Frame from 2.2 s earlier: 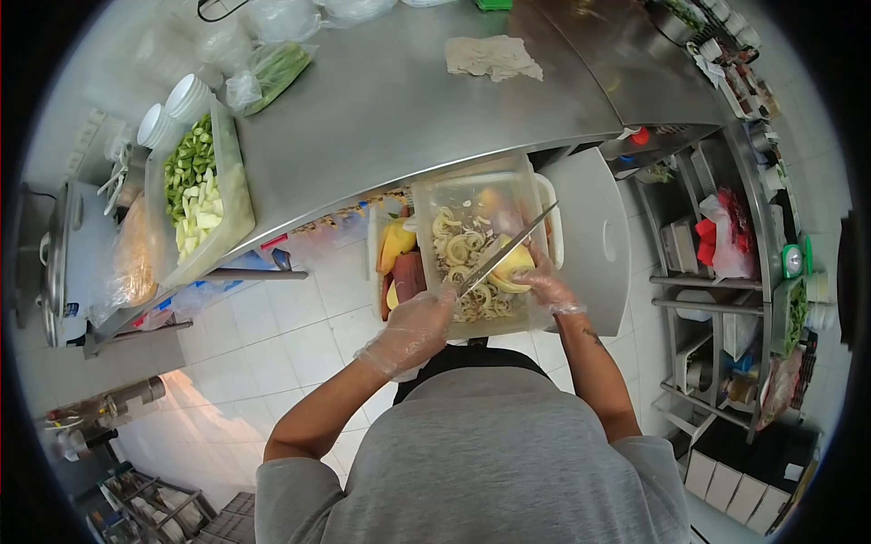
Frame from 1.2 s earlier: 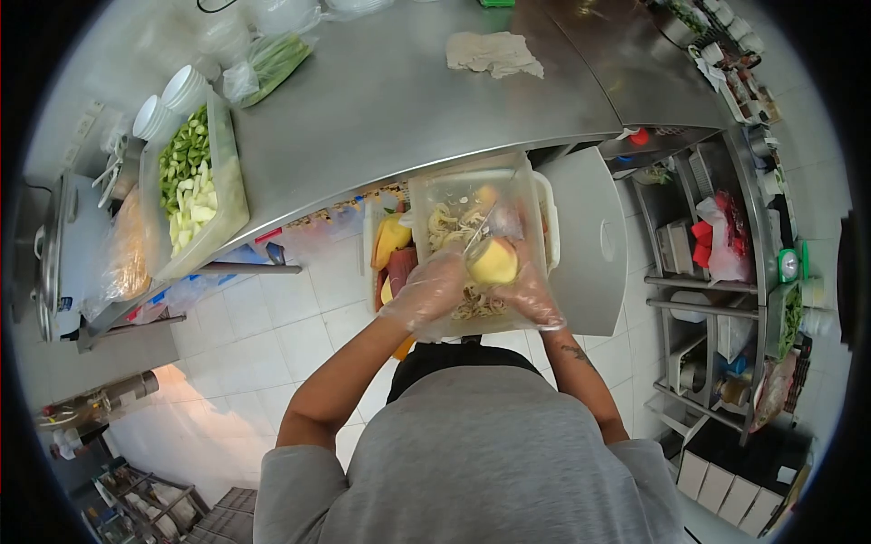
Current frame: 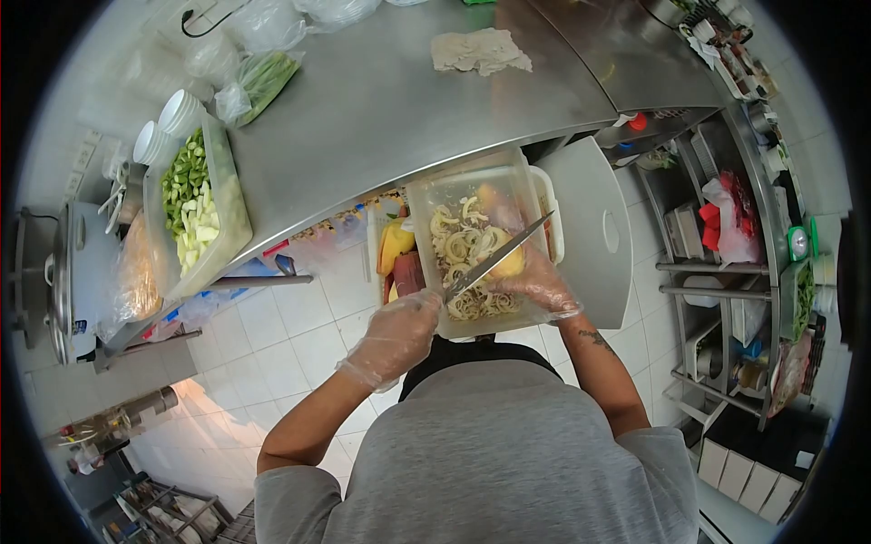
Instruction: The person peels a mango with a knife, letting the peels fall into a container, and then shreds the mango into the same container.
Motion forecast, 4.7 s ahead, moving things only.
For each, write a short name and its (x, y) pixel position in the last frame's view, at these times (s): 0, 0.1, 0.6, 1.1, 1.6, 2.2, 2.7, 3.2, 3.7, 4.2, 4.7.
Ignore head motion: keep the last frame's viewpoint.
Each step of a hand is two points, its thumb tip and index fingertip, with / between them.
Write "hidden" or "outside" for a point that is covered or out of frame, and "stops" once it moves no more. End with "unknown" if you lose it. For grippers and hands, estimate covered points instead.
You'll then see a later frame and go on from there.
large knife with orange handle: (460, 286) (460, 287) (456, 300) (468, 287) (475, 276) (465, 274) (464, 253) (494, 282) (480, 294) (475, 293) (486, 274)
peeled pale yellow mango-like produce: (505, 261) (505, 261) (502, 262) (497, 267) (517, 257) (507, 260) (493, 273) (524, 249) (516, 246) stops
left hand: (427, 317)/(436, 300) (426, 319)/(435, 303) (423, 332)/(432, 316) (436, 316)/(445, 306) (448, 304)/(449, 295) (453, 296)/(450, 284) (470, 279)/(464, 248) (477, 318)/(477, 297) (458, 328)/(465, 313) (455, 331)/(457, 319) (466, 309)/(469, 298)
right hand: (488, 289)/(495, 233) (488, 290)/(494, 235) (486, 291)/(493, 237) (483, 296)/(484, 249) (507, 284)/(508, 237) (498, 281)/(510, 242) (513, 270)/(490, 254) (522, 277)/(522, 217) (510, 270)/(505, 227) stops

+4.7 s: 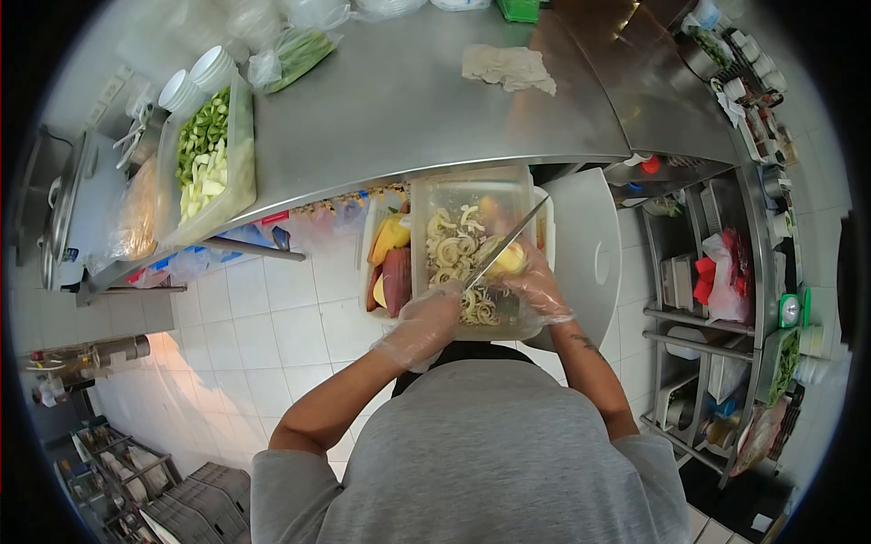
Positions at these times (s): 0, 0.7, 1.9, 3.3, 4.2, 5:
large knife with orange handle: (471, 279) (478, 272) (455, 286) (468, 273) (447, 300) (470, 265)
peeled pale yellow mango-like produce: (506, 258) (510, 253) (507, 253) (497, 256) (502, 266) (489, 264)
left hand: (446, 310)/(450, 299) (455, 300)/(456, 292) (428, 313)/(431, 304) (444, 304)/(445, 294) (422, 330)/(423, 319) (454, 297)/(454, 286)

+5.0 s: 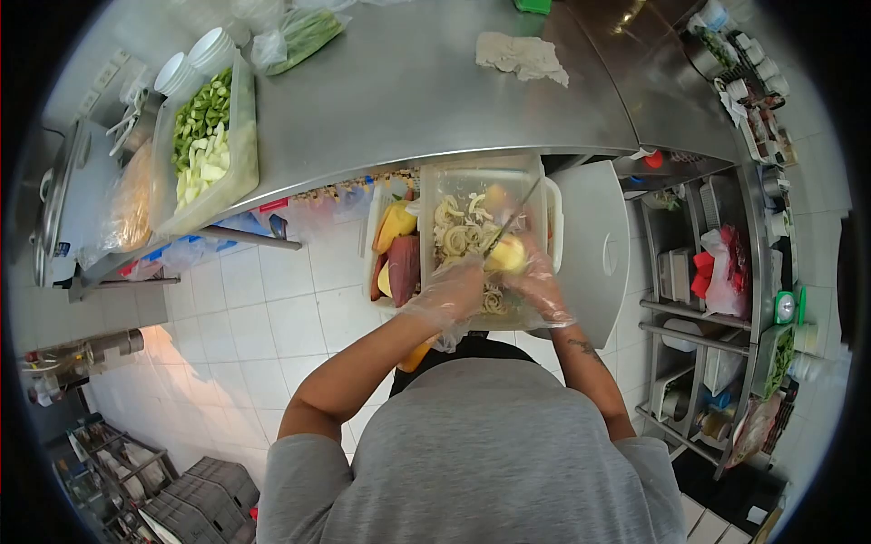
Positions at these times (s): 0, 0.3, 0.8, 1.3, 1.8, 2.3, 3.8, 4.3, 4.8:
large knife with orange handle: (486, 254) (478, 262) (436, 268) (469, 266) (465, 275) (479, 259) (478, 264) (468, 260) (473, 253)
peeled pale yellow mango-like produce: (505, 253) (511, 245) (526, 236) (511, 247) (503, 257) (505, 254) (519, 246) (516, 247) (516, 239)
left hand: (469, 287)/(469, 276) (456, 298)/(454, 289) (431, 303)/(433, 299) (451, 291)/(448, 283) (438, 306)/(442, 296) (450, 295)/(452, 286) (448, 296)/(453, 286) (458, 284)/(455, 276) (457, 280)/(449, 274)
right hand: (497, 274)/(504, 234) (501, 266)/(513, 223) (524, 252)/(527, 217) (521, 232)/(507, 227) (510, 237)/(500, 237) (508, 239)/(500, 229) (526, 233)/(513, 225) (529, 232)/(515, 224) (540, 222)/(521, 215)

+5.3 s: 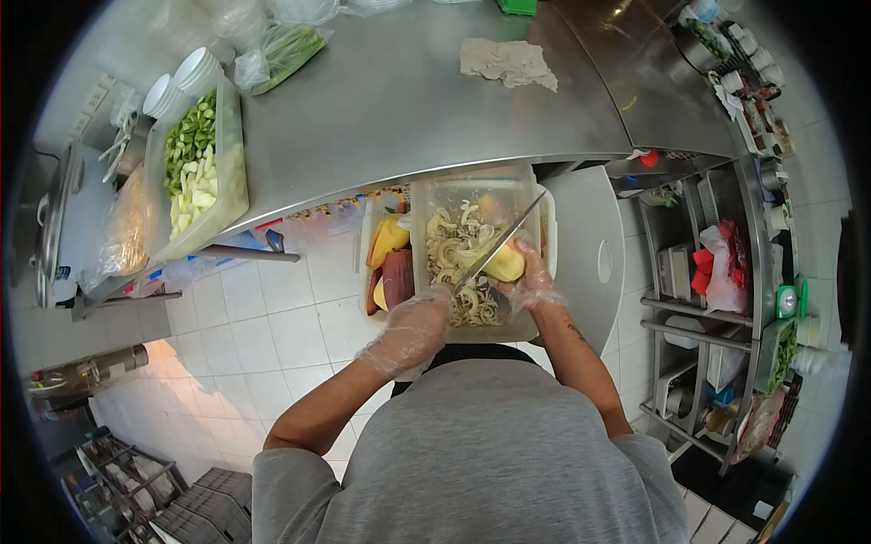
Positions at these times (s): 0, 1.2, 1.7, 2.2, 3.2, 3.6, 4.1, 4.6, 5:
large knife with orange handle: (464, 279) (465, 284) (474, 262) (460, 277) (465, 287) (481, 263) (466, 285) (453, 279) (469, 282)
left hand: (437, 316)/(439, 306) (438, 319)/(438, 311) (454, 297)/(456, 284) (455, 305)/(448, 295) (439, 320)/(442, 309) (458, 295)/(459, 284) (471, 309)/(461, 290) (451, 312)/(447, 287) (447, 319)/(447, 299)
right hand: (517, 236)/(502, 234) (519, 242)/(504, 231) (495, 259)/(486, 240) (508, 280)/(500, 245) (484, 290)/(500, 233) (503, 284)/(500, 239) (521, 270)/(498, 251) (510, 276)/(507, 231) (510, 290)/(507, 230)

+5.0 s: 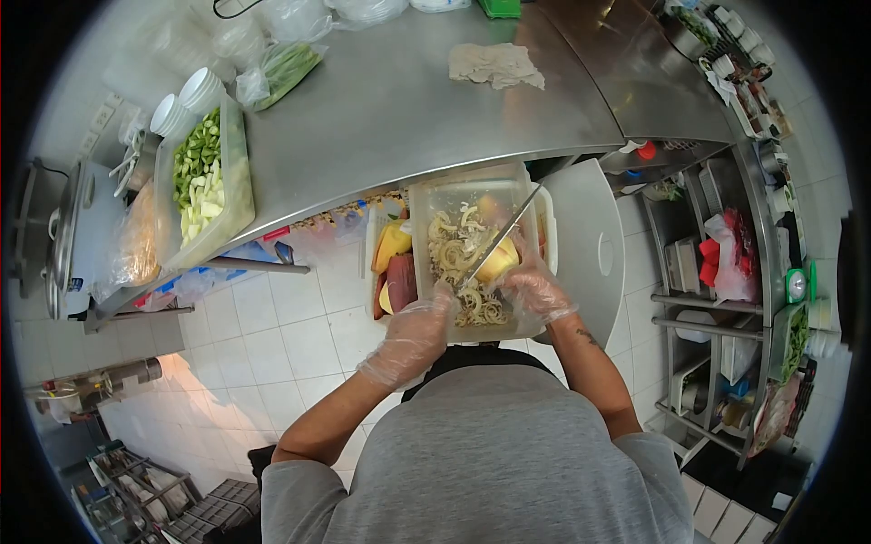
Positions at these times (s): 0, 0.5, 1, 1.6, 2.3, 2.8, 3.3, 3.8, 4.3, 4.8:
large knife with orange handle: (465, 277) (463, 271) (444, 258) (469, 243) (467, 274) (467, 274) (432, 241) (427, 218) stops
peeled pale yellow mango-like produce: (495, 257) (499, 252) (505, 251) (509, 271) (497, 291) (495, 282) (504, 246) (498, 233) stops
pile of pale curly shreds: (461, 261) (461, 261) (461, 261) (461, 261) (461, 261) (461, 261) (461, 261) (463, 258) (471, 267) (479, 267)
left hand: (444, 314)/(444, 294) (454, 301)/(451, 282) (437, 282)/(428, 271) (476, 256)/(479, 246) (429, 234)/(433, 216) (388, 221)/(385, 210) (433, 244)/(441, 230) (430, 215)/(441, 200) (458, 265)/(463, 253) (446, 259)/(451, 246)
right hand: (504, 282)/(500, 225) (508, 278)/(505, 225) (520, 270)/(504, 224) (525, 261)/(509, 242) (495, 276)/(493, 266) (504, 259)/(496, 271) (525, 248)/(507, 248) (473, 295)/(471, 279) (493, 280)/(494, 270) (484, 282)/(479, 275)

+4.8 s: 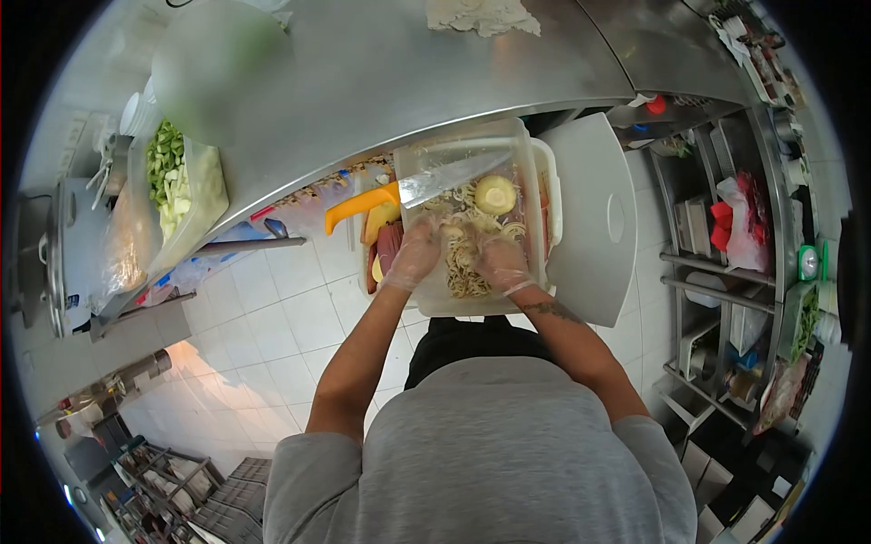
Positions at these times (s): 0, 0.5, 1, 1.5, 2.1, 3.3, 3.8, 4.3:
pile of pale curly shreds: (467, 249) (466, 246) (475, 244) (461, 238) (473, 257) (479, 264) (473, 266) (471, 267)
left hand: (437, 229)/(442, 214) (453, 234)/(448, 230) (450, 244)/(455, 232) (481, 263)/(482, 249) (477, 245)/(481, 234) (447, 242)/(448, 229) (449, 233)/(451, 219) (443, 250)/(441, 231)
right hand: (482, 251)/(476, 242) (487, 255)/(485, 238) (498, 248)/(494, 234) (495, 250)/(492, 243) (500, 237)/(498, 223) (490, 225)/(492, 223) (498, 214)/(494, 214) (490, 229)/(490, 219)

